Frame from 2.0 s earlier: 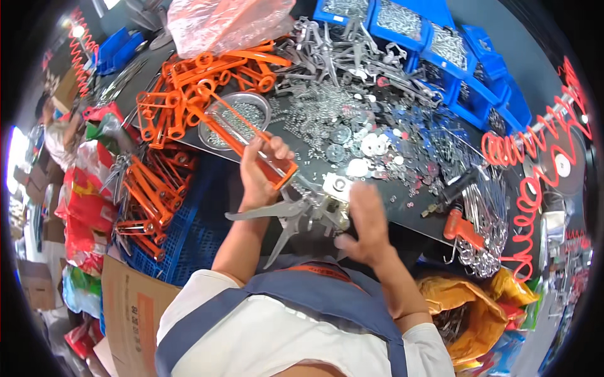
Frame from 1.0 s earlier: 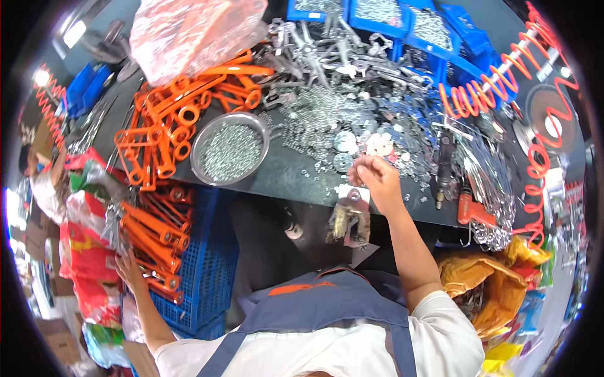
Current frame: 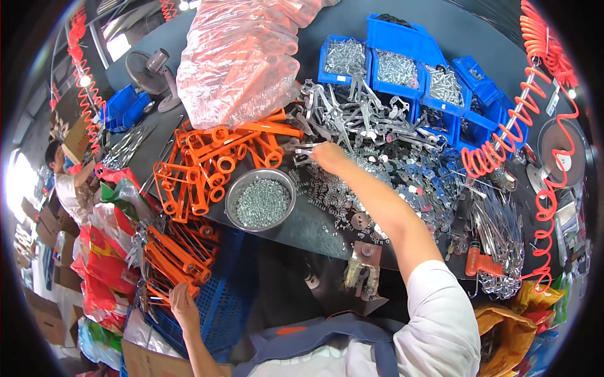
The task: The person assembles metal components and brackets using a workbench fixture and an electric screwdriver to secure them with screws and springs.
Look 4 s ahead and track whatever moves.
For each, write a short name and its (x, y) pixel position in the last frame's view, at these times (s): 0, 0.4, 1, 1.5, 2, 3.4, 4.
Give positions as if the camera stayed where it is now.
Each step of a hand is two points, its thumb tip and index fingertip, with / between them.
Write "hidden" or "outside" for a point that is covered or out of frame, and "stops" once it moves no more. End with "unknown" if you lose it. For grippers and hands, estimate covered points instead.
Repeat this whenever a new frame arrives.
silver metal trigger handle: (304, 154) (352, 158) (327, 211) (325, 266) (335, 284) (330, 282) (346, 285)
small flat metal plate: hidden hidden hidden hidden hidden (394, 232) (361, 266)
left hand: (187, 291)/(186, 285) (272, 265)/(274, 254) (334, 252)/(294, 224) (336, 262)/(324, 233) (340, 276)/(341, 256) (332, 265)/(330, 259) (346, 261)/(345, 256)
right hand: (314, 155)/(319, 155) (349, 170)/(357, 173) (366, 253)/(358, 251) (362, 276)/(356, 276) (389, 245)/(386, 236) (393, 242)/(393, 232) (369, 275)/(370, 267)

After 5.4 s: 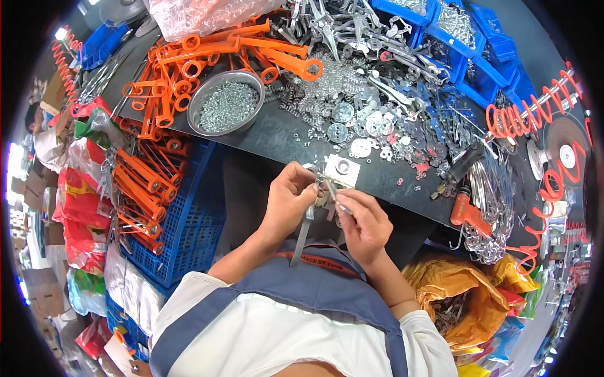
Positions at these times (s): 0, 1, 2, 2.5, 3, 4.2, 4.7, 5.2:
silver metal trigger handle: (310, 207) (290, 200) (306, 196) (289, 179) (318, 176) (343, 185) (320, 212) (318, 201)
thin metal plunger rod: hidden hidden (351, 221) (335, 209) (365, 217) (365, 239) (362, 238) (358, 237)
left hand: (316, 185)/(314, 179) (297, 188)/(294, 154) (317, 194)/(307, 162) (319, 205)/(334, 187) (347, 203)/(361, 182) (311, 196)/(320, 166) (339, 240)/(354, 218) (348, 214)/(360, 202)
right hand: (340, 206)/(344, 195) (390, 208)/(409, 194) (349, 218)/(341, 216) (332, 205)/(334, 209) (367, 228)/(365, 221) (360, 194)/(367, 187) (337, 227)/(343, 220) (376, 155)/(383, 151)

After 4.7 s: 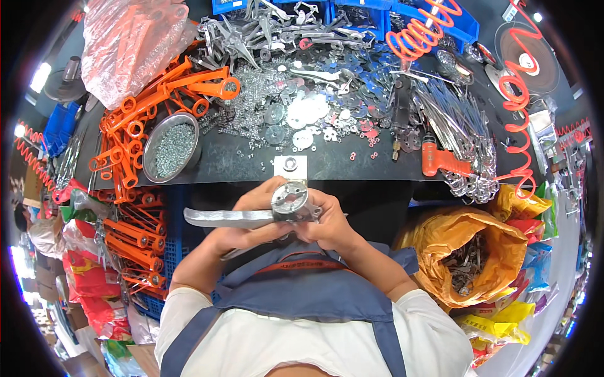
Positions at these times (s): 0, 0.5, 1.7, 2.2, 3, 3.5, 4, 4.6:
silver metal trigger handle: (264, 215) (262, 205) (272, 205) (293, 225) (290, 221) (298, 218) (301, 215) (283, 232)
thin metal plunger rod: (316, 225) (311, 225) (319, 228) (325, 238) (322, 240) (331, 237) (333, 237) hidden
small metal nut: hidden hidden hidden hidden (330, 117) (305, 157) (314, 183) hidden
left hand: (287, 235)/(296, 208) (291, 207)/(302, 192) (301, 205)/(299, 199) (312, 227)/(312, 217) (307, 222)/(309, 215) (318, 219)/(317, 213) (322, 217)/(311, 187) (297, 212)/(300, 192)
right hand: (291, 223)/(294, 214) (324, 139)/(329, 133) (314, 188)/(310, 177) (324, 200)/(318, 193) (332, 104)/(332, 106) (313, 155)/(309, 146) (319, 188)/(321, 182) (316, 162)/(313, 154)

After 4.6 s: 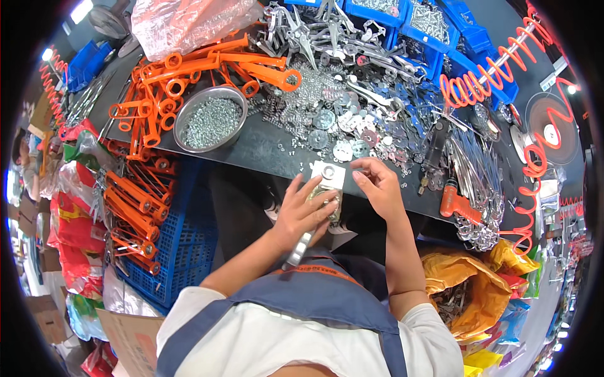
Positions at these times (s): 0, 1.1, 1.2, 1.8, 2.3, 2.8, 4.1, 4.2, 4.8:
silver metal trigger handle: (306, 236) (323, 232) (322, 234) (323, 220) (322, 219) (317, 226) (317, 226) (317, 226) (308, 235)
dark round disc: hidden (365, 74) (369, 79) (325, 197) (327, 193) (319, 201) (319, 201) (319, 201) hidden
orange caulking gun frame: hidden hidden hidden hidden hidden hidden (127, 84) (284, 94) (321, 156)
left hand: (325, 219)/(337, 201) (335, 221)/(332, 201) (336, 220)/(332, 200) (311, 214)/(314, 194) (312, 213)/(319, 202) (261, 182)/(269, 176) (126, 135)/(127, 128) (254, 170)/(253, 145) (320, 218)/(321, 186)
right hand: (355, 176)/(353, 168) (362, 84)/(362, 79) (369, 86)/(367, 86) (339, 204)/(337, 196) (340, 218)/(337, 204) (365, 208)/(360, 196) (379, 200)/(380, 182) (349, 158)/(363, 113) (304, 178)/(330, 145)

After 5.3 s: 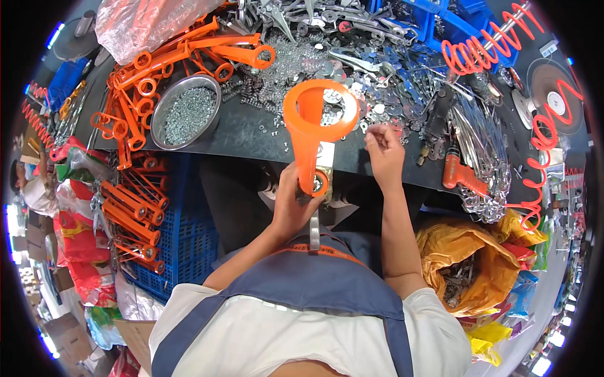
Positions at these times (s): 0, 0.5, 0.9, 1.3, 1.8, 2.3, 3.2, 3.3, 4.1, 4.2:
orange caulking gun frame: (311, 137) (312, 138) (310, 138) (311, 140) (307, 135) (309, 135) (297, 137) stops
orange power screwdriver: (458, 172) (458, 172) (458, 172) (458, 172) (458, 172) (458, 172) (475, 172) (468, 178) (387, 208) (384, 211)
coiled orange air hose: (543, 146) (543, 146) (543, 146) (543, 146) (543, 146) (543, 146) (546, 182) (535, 156) (485, 178) (477, 172)
small silver screws: hidden hidden hidden hidden hidden hidden (175, 103) (172, 101) (285, 200) (286, 202)
left hand: (323, 197)/(307, 163) (319, 198)/(308, 162) (319, 198)/(301, 163) (319, 200)/(311, 179) (313, 201)/(314, 175) (248, 156)/(247, 137) (171, 97)/(176, 96) (165, 96)/(170, 94) (274, 196)/(284, 191) (275, 198)/(285, 195)
right hand: (369, 135)/(370, 129) (359, 125)/(364, 120) (335, 191)/(328, 182) (333, 204)/(322, 192) (337, 204)/(324, 193) (344, 201)/(335, 187) (462, 188)/(460, 170) (458, 200)/(447, 178) (372, 246)/(353, 220) (370, 248)/(351, 223)

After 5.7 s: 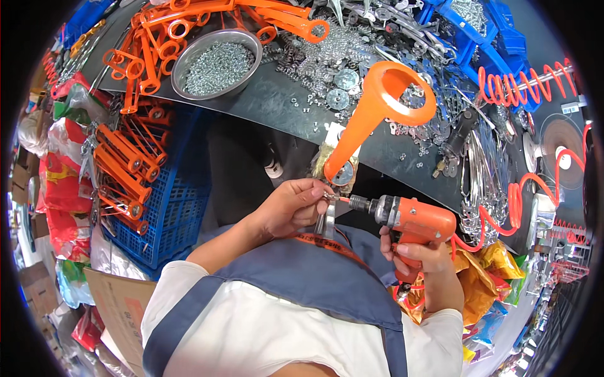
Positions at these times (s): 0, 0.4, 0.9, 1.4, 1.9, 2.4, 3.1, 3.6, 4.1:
orange power screwdriver: (419, 220) (415, 224) (410, 235) (426, 210) (395, 179) (405, 162) (418, 228) (407, 226) (399, 231)
coiled orange air hose: (522, 188) (518, 191) (524, 195) (527, 193) (521, 139) (539, 163) (527, 200) (519, 195) (517, 205)
small silver screws: (326, 194) (323, 196) (321, 195) (338, 187) hidden hidden (319, 191) (314, 191) (309, 194)
left hand: (319, 185)/(334, 193) (315, 185)/(320, 198) (318, 182)/(319, 217) (332, 199)/(336, 187) (333, 192)/(339, 184) (332, 188)/(336, 182) (305, 183)/(317, 193) (300, 180)/(309, 186) (301, 181)/(309, 192)
right hand: (401, 249)/(388, 228) (394, 252)/(382, 230) (388, 258)/(378, 241) (404, 233)/(400, 210) (397, 197)/(392, 190) (406, 201)/(396, 186) (393, 252)/(386, 234) (383, 252)/(377, 231) (378, 255)/(371, 232)

